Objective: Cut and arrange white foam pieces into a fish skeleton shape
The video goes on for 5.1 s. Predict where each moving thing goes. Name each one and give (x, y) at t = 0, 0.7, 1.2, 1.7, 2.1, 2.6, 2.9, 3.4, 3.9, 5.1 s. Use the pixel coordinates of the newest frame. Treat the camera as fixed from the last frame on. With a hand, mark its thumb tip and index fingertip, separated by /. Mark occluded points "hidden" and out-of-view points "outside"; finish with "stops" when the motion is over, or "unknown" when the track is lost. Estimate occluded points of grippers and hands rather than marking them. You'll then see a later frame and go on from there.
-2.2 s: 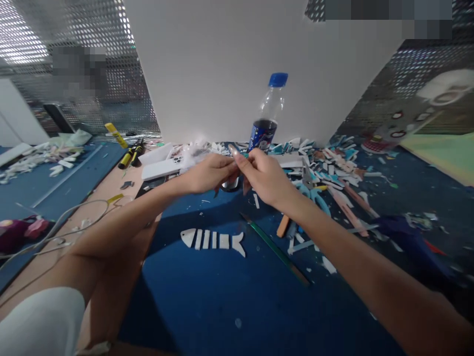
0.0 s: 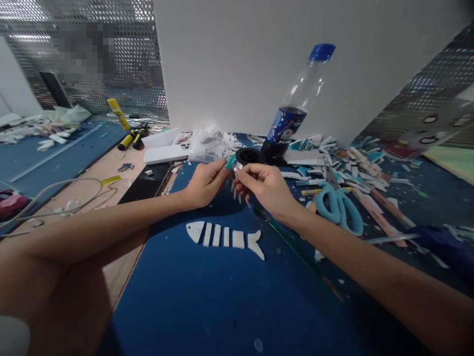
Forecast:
clear plastic zip bag: (208, 144) (208, 144) (208, 144) (208, 144) (208, 144) (205, 133) (205, 144) stops
left hand: (233, 164)/(224, 183) (212, 167)/(206, 171) (205, 171)/(204, 174) (213, 167)/(209, 170) (220, 177)/(214, 176) (213, 154)/(210, 158) (228, 163)/(224, 175) (239, 182)/(235, 194) (236, 181)/(233, 193) (239, 180)/(230, 192)
right hand: (230, 170)/(236, 184) (245, 173)/(247, 191) (244, 173)/(248, 191) (243, 176)/(248, 192) (242, 176)/(248, 191) (242, 176)/(248, 193) (243, 174)/(249, 191) (244, 175)/(252, 196) (238, 184)/(250, 207) (238, 182)/(244, 202)

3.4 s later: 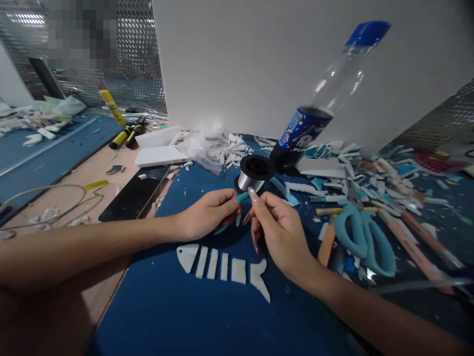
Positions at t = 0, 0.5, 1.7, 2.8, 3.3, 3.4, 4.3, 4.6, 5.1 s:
clear plastic zip bag: (206, 148) (206, 148) (206, 148) (206, 148) (206, 148) (206, 148) (206, 148) (207, 143) (211, 140)
left hand: (242, 198)/(236, 213) (238, 196)/(234, 212) (242, 196)/(230, 211) (244, 202)/(233, 220) (228, 177)/(212, 198) (235, 186)/(214, 204) (219, 175)/(214, 176) (217, 176)/(214, 166) (220, 178)/(220, 169)
right hand: (249, 193)/(257, 220) (240, 205)/(254, 235) (240, 201)/(246, 228) (236, 199)/(242, 222) (257, 188)/(248, 214) (268, 186)/(248, 207) (270, 184)/(264, 213) (265, 185)/(254, 212) (259, 184)/(253, 214)

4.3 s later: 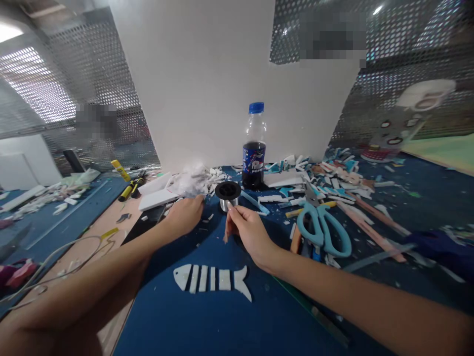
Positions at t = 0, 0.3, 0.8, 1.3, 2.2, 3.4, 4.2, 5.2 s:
left hand: (202, 203)/(200, 205) (204, 204)/(201, 196) (207, 206)/(207, 198) unknown
right hand: (225, 201)/(231, 224) (223, 202)/(224, 224) (221, 203)/(223, 226) (218, 207)/(223, 229) (216, 208)/(221, 229) (213, 219)/(214, 238) (227, 201)/(227, 222) (215, 224)/(220, 245)

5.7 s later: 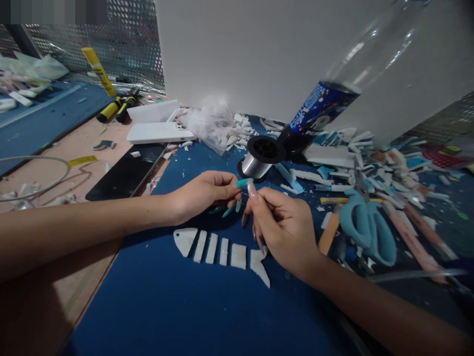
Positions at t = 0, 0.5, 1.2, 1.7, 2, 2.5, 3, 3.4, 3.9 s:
clear plastic zip bag: (212, 124) (212, 124) (212, 124) (212, 124) (212, 124) (212, 124) (212, 124) (229, 124) (232, 107)
left hand: (243, 185)/(235, 199) (245, 187)/(238, 199) (238, 165)/(226, 181) (262, 165)/(255, 180) (256, 170)/(249, 177) (197, 156)/(209, 134) (203, 135)/(214, 108) (223, 135)/(226, 120) (233, 113)/(234, 98)
right hand: (250, 194)/(252, 223) (244, 189)/(252, 221) (277, 170)/(252, 201) (283, 167)/(247, 190) (248, 173)/(235, 170) (263, 167)/(250, 163) unknown

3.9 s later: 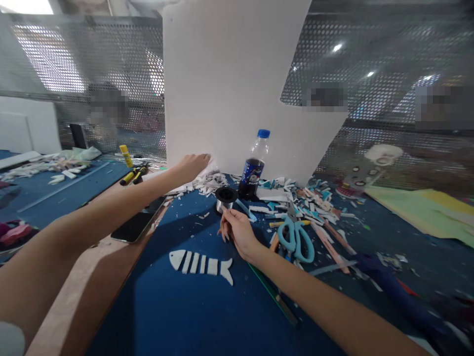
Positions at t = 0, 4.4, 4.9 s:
clear plastic zip bag: (205, 172) (196, 176) (198, 178)
green utility knife: (273, 292) (273, 292) (265, 307)
left hand: (206, 175)/(207, 167) (208, 196)/(207, 189) unknown

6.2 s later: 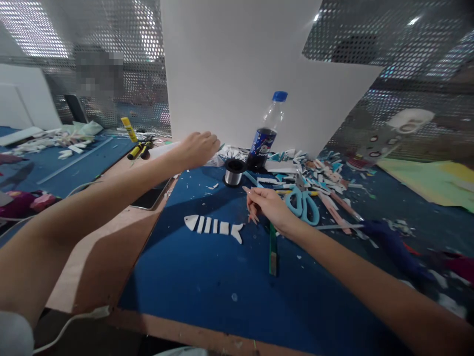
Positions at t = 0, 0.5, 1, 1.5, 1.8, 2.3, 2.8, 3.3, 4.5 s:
left hand: (213, 149)/(214, 151) (229, 201)/(225, 199) (225, 194)/(224, 199) (227, 194)/(222, 196) (223, 183)/(220, 190) (226, 184)/(224, 188) (226, 188)/(224, 190) (228, 195)/(230, 185) (230, 199)/(228, 198)
right hand: (239, 188)/(250, 206) (241, 180)/(248, 200) (240, 185)/(246, 201) (240, 185)/(246, 202) (241, 185)/(246, 201) (240, 186)/(244, 202) (239, 185)/(244, 202) (241, 185)/(245, 203) (235, 191)/(240, 207)

